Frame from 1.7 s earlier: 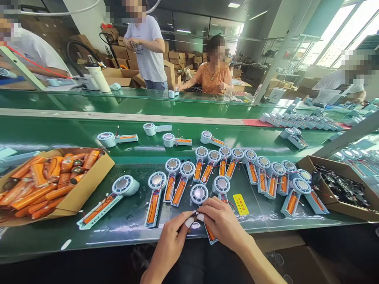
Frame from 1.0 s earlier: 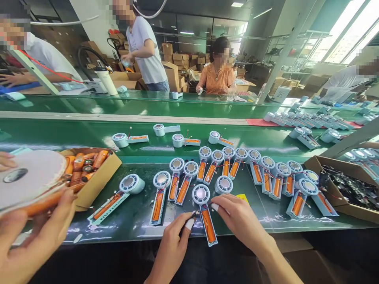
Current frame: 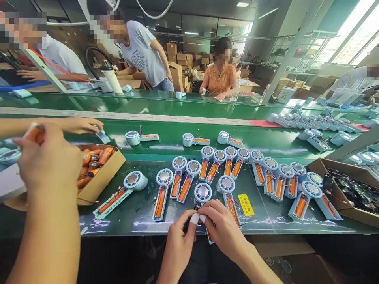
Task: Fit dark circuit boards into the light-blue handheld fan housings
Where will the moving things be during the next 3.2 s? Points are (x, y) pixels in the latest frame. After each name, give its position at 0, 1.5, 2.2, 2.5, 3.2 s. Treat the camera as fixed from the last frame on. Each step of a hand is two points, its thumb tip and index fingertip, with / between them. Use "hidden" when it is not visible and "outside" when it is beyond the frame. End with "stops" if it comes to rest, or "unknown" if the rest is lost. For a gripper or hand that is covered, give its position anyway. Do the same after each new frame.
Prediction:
light-blue handheld fan housing: (205, 207) (206, 212) (202, 207) (200, 212) (199, 212)
dark circuit board: (195, 211) (195, 213) (190, 222) (189, 218) (187, 226)
left hand: (199, 214)/(201, 216) (191, 220)/(197, 205) (183, 234)/(202, 215) (182, 232)/(200, 215) (185, 232)/(189, 220)
right hand: (203, 215)/(195, 217) (213, 206)/(205, 203) (207, 211)/(197, 207) (201, 211)/(197, 211) (203, 217)/(196, 218)

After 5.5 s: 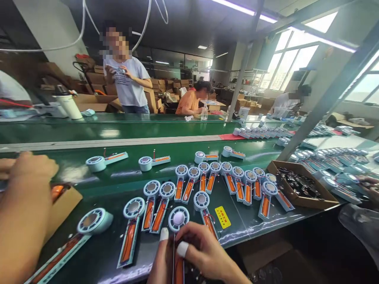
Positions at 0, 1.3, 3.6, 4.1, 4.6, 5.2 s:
light-blue handheld fan housing: (179, 241) (172, 235) hidden hidden (175, 225) (175, 225)
dark circuit board: (174, 254) (180, 238) hidden hidden (170, 237) (170, 237)
dark circuit board: hidden hidden hidden hidden (246, 194) (195, 235)
left hand: (168, 227)/(181, 224) (168, 236)/(173, 222) unknown
right hand: (178, 253)/(175, 245) (180, 236)/(188, 259) (218, 228)/(215, 224) unknown

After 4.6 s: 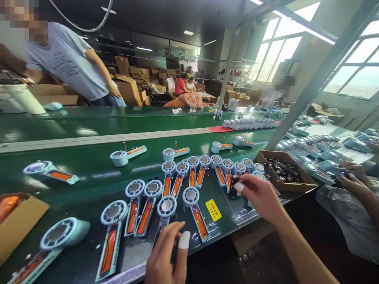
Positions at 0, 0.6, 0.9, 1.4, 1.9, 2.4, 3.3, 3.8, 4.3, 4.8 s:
light-blue handheld fan housing: (196, 212) (196, 212) (195, 213) (193, 217) (196, 217) (195, 215) (191, 227) (189, 225) (189, 224) (192, 228)
dark circuit board: (235, 187) (184, 235) (177, 233) (183, 234) (215, 261) (178, 236) (173, 245) (175, 244) (178, 238) (180, 236)
right hand: (239, 183)/(238, 181) (202, 219)/(195, 212) (202, 215)/(193, 216) (197, 227)/(190, 227) (215, 205)/(209, 206) (199, 221)/(191, 220) (187, 231)/(179, 235) (191, 233)/(183, 239) (186, 233)/(188, 245) (189, 232)/(180, 232)

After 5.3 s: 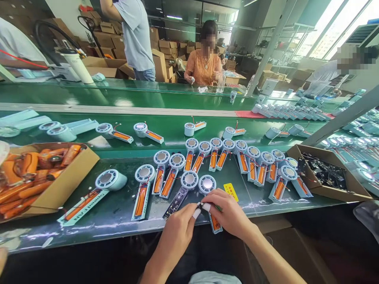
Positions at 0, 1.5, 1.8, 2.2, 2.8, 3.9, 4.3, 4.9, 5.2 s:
light-blue handheld fan housing: (211, 201) (207, 204) stops
dark circuit board: (199, 207) (192, 208) (193, 209) (192, 213) (190, 211) (186, 212) (190, 211) (195, 206) (196, 204)
left hand: (197, 212)/(204, 215) (191, 212)/(196, 202) (194, 211)/(195, 206) (195, 212)/(199, 206) (195, 211)/(200, 203) (181, 220)/(199, 205) (186, 215)/(193, 204) (190, 221)/(197, 205) (192, 223)/(199, 204)
right hand: (208, 204)/(201, 205) (205, 202)/(200, 201) (205, 204)/(198, 206) (204, 202)/(198, 204) (204, 202)/(198, 203) (200, 202)/(196, 203) (202, 204)/(198, 206) stops

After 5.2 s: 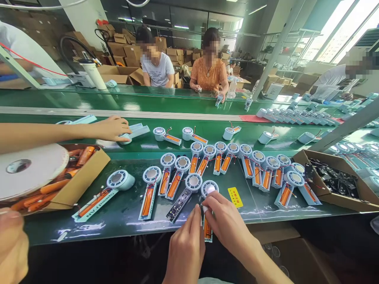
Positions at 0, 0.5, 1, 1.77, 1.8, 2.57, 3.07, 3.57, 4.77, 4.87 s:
light-blue handheld fan housing: (209, 207) (209, 208) (209, 208) (212, 208) (212, 208) (206, 203) (210, 207) (211, 206) (213, 198) (217, 195)
dark circuit board: (201, 205) hidden hidden (228, 230) (227, 231) (228, 209) (220, 230) (223, 223) (216, 213) (222, 208)
left hand: (196, 224)/(203, 206) (194, 215)/(206, 204) (192, 205)/(205, 201) (204, 196)/(216, 202) (206, 198)/(216, 201) (207, 204)/(207, 199) (210, 205)/(211, 202) (212, 208)/(212, 197) (215, 202)/(217, 194) (212, 205)/(215, 198)
right hand: (208, 207)/(202, 211) (207, 205)/(198, 208) (211, 209)/(209, 205) (220, 211)/(220, 211) (222, 209)/(221, 209) (222, 208)/(224, 199) (213, 241)/(221, 252) (217, 203)/(221, 226) (220, 225)/(221, 194) (223, 220)/(226, 192)

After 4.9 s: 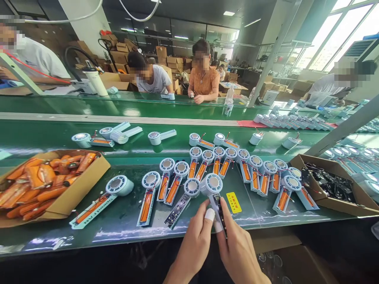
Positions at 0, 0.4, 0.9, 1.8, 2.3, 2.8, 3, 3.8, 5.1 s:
light-blue handheld fan housing: (184, 200) (187, 200) (188, 201) (188, 202) (188, 203) (189, 206) (188, 206) (189, 208) (194, 205)
dark circuit board: (178, 211) (185, 210) (186, 211) (186, 213) (188, 215) (188, 218) (187, 219) (190, 219) (195, 216)
dark circuit board: (220, 213) (219, 209) (218, 208) (218, 211) (219, 210) (218, 213) (219, 213) (214, 208) (216, 208)
left hand: (210, 211)/(213, 203) (187, 221)/(188, 210) (189, 222)/(189, 212) (187, 220)/(189, 205) (187, 219)/(190, 205) (187, 221)/(190, 207) (187, 222)/(190, 208) (184, 230)/(190, 211) (194, 225)/(197, 206)
right hand: (221, 226)/(223, 197) (222, 220)/(220, 200) (220, 220)/(216, 207) (218, 216)/(215, 203) (215, 214)/(215, 205) (217, 216)/(215, 207) (218, 217)/(215, 208) (199, 220)/(204, 206) (207, 226)/(207, 204)

